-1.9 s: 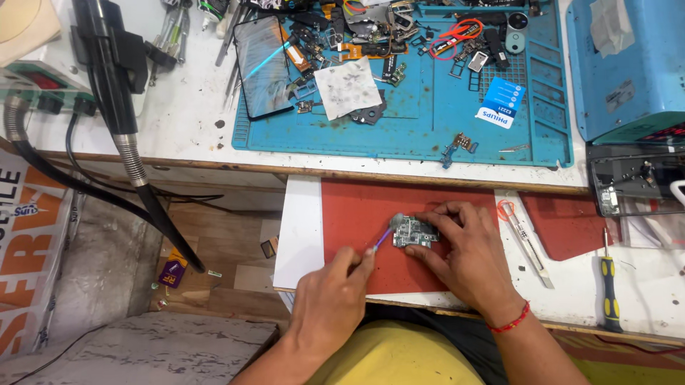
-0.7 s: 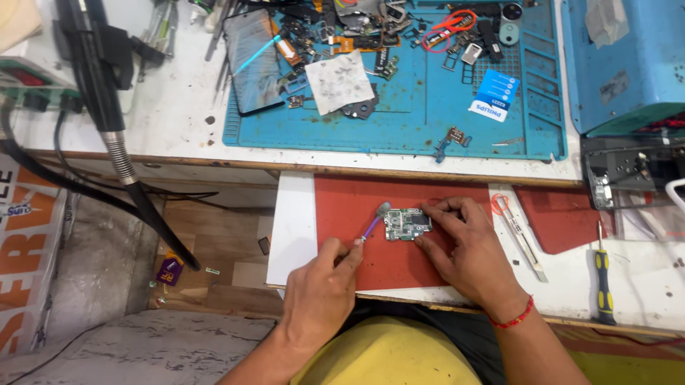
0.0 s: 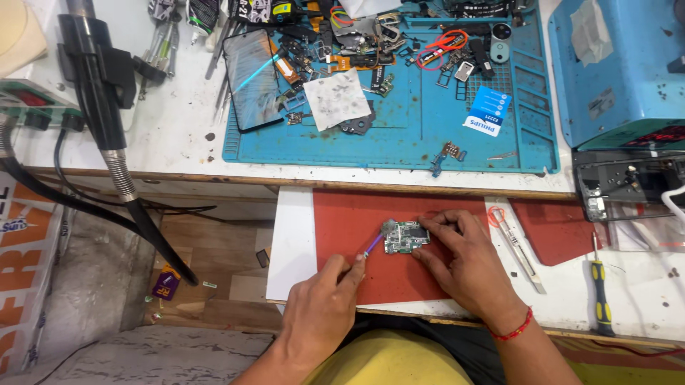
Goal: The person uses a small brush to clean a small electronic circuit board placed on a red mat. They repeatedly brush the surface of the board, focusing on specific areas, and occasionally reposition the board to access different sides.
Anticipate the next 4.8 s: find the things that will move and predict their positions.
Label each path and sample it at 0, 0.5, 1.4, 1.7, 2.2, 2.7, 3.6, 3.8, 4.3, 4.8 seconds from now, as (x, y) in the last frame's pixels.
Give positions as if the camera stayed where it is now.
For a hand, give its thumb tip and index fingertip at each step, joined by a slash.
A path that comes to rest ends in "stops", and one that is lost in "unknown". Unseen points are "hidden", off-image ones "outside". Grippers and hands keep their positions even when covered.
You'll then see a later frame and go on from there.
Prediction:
purple toothbrush: (372, 246) (374, 245) (384, 245) (390, 261) (381, 255) (380, 239) (369, 241) (379, 257) (365, 239) (378, 251)
left hand: (356, 279)/(360, 262) (359, 278)/(362, 262) (373, 269)/(362, 275) (366, 290)/(377, 269) (364, 286)/(373, 275) (361, 270)/(370, 253) (350, 279)/(358, 258) (362, 289)/(371, 272) (347, 276)/(357, 256) (366, 280)/(365, 274)
right hand: (418, 255)/(421, 219) (420, 256)/(420, 221) (427, 246)/(423, 220) stops

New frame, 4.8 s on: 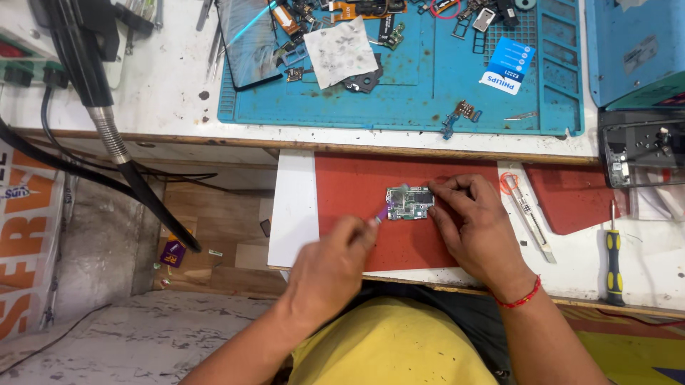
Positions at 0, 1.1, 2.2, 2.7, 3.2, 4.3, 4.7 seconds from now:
purple toothbrush: (382, 215) (371, 205) (390, 230) (393, 219) (397, 220) (401, 207) (392, 208)
left hand: (369, 244)/(368, 238) (357, 234)/(360, 225) (367, 258)/(380, 239) (365, 249)/(380, 227) (375, 250)/(387, 229) (373, 245)/(389, 222) (370, 239)/(378, 223)

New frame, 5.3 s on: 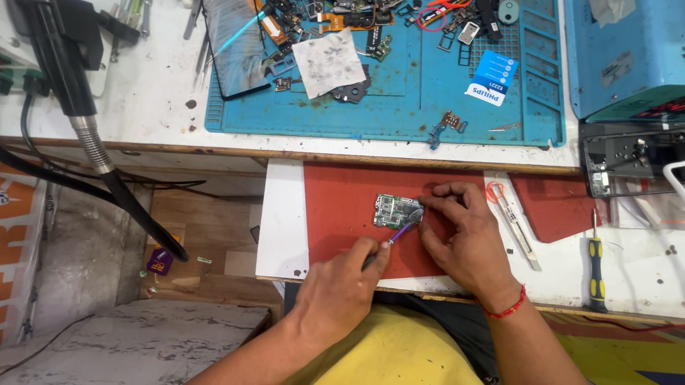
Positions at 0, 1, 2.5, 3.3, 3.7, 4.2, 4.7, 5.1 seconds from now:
purple toothbrush: (398, 234) (376, 231) (368, 222) (370, 222) (377, 232) (370, 227) (369, 225) (388, 241)
left hand: (370, 268)/(385, 244) (353, 261)/(365, 241) (352, 255)/(357, 240) (352, 256)/(360, 237) (352, 258)/(364, 244) (354, 254)/(361, 240) (349, 253)/(361, 239) (353, 273)/(373, 253)
right hand: (423, 226)/(424, 198) (418, 240)/(413, 199) (407, 233)/(407, 197) stops

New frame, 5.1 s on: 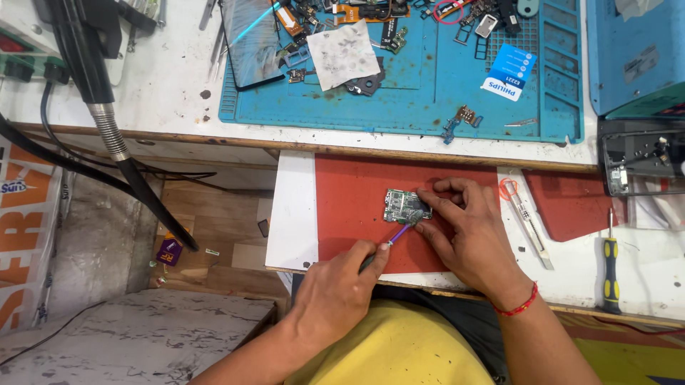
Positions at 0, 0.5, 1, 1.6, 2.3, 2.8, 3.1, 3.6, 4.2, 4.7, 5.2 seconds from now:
purple toothbrush: (399, 234) (396, 233) (394, 233) (378, 216) (389, 221) (525, 217) (434, 219) (434, 226) (438, 197) (448, 202) (427, 212)
small green circuit board: (408, 206) (407, 205) (408, 206) (408, 207) (409, 207) (406, 201) (418, 212) (422, 210) (418, 214) (415, 208) (413, 205)
left hand: (363, 265)/(384, 245) (365, 265)/(381, 241) (370, 262)/(381, 242) (359, 249)/(367, 232) (374, 256)/(376, 235) (420, 260)/(410, 251) (408, 232)/(389, 195) (410, 234)/(394, 198) (413, 239)/(387, 199) (413, 233)/(391, 195) (414, 234)/(397, 203)
right hand: (422, 228)/(421, 193) (421, 228)/(421, 191) (422, 228)/(421, 190) (422, 227)/(421, 192) (422, 228)/(423, 190) (487, 235)/(479, 221) (466, 265)/(445, 218) (464, 275)/(437, 227) (465, 257)/(442, 206) (479, 255)/(459, 207) (467, 255)/(436, 203)

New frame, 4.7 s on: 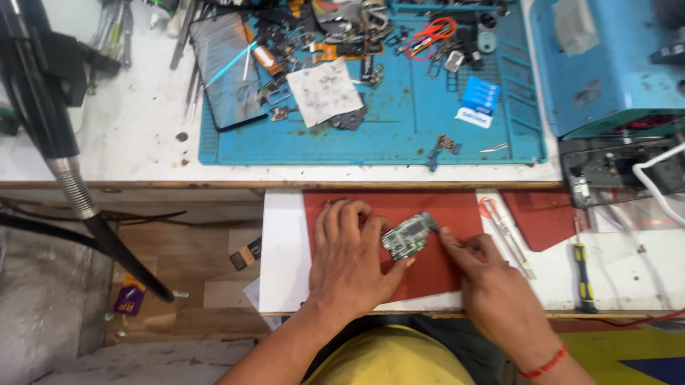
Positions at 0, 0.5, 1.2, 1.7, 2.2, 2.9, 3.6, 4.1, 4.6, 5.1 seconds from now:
purple toothbrush: (435, 227) (416, 238) (408, 239) (392, 229) (404, 232) (408, 235) (417, 226) (410, 228) (421, 237) (421, 227)
right hand: (467, 276)/(445, 232) (457, 277)/(425, 229) (460, 277)/(423, 232) (446, 279)/(408, 234) (446, 276)/(413, 234) (453, 276)/(423, 230) (461, 266)/(432, 220) (458, 278)/(425, 232) (465, 276)/(440, 233) (460, 277)/(429, 231)

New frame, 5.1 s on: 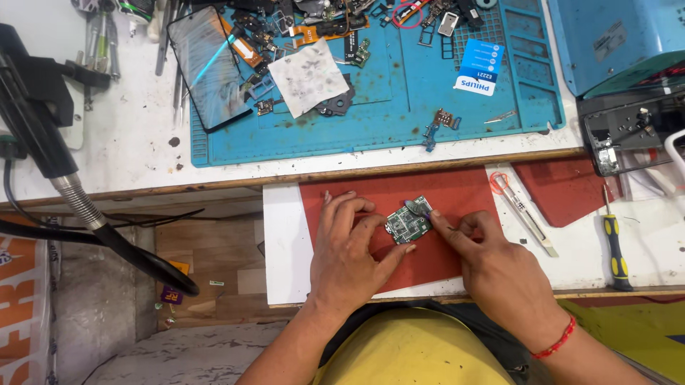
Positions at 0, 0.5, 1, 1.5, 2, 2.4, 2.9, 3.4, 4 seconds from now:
purple toothbrush: (423, 212) (421, 226) (401, 226) (424, 223) (413, 225) (414, 227) (413, 221) (432, 206) (423, 216)
left hand: (407, 250)/(383, 224) (407, 252)/(384, 225) (404, 253)/(380, 212) (408, 256)/(384, 219) (406, 252)/(380, 212) (408, 249)/(382, 213) (409, 246)/(377, 208) (411, 247)/(384, 208) (410, 246)/(387, 207)
right hand: (467, 261)/(431, 215) (465, 277)/(428, 232) (460, 269)/(415, 228) (464, 260)/(426, 219) (455, 262)/(418, 224) (468, 259)/(429, 223) (460, 259)/(422, 226) (470, 254)/(437, 215) (467, 250)/(432, 212)

